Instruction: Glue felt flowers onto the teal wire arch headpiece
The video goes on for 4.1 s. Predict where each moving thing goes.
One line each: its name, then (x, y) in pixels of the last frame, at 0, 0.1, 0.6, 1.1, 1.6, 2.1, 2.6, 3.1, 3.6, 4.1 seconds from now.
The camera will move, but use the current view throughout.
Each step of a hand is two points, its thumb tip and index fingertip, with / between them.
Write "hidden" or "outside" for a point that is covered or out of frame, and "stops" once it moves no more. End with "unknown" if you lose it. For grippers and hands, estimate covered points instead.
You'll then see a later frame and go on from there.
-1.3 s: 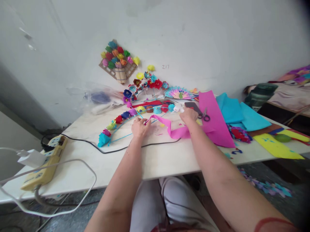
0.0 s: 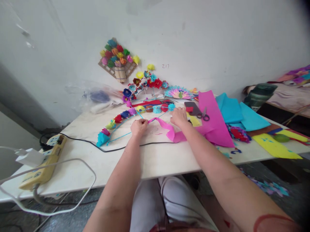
pink felt strip: (169, 128) (169, 129) (168, 130) (168, 130) (164, 130) (151, 126) (150, 126) (151, 124) (150, 124) (146, 126)
left hand: (148, 120)/(147, 123) (148, 121)/(147, 122) (148, 122)/(148, 122) (149, 123)/(149, 123) (149, 123)/(146, 119) (148, 126)/(145, 117) (148, 127)/(146, 120) (148, 125)/(147, 120) (143, 124)/(147, 120) unknown
right hand: (171, 117)/(171, 116) (165, 121)/(165, 120) (164, 120)/(163, 122) (188, 106)/(189, 106) (152, 115)/(152, 118) (148, 121)/(147, 124) (147, 122)/(147, 124) (149, 118)/(149, 121) (148, 126)/(146, 123) (150, 122)/(146, 122)

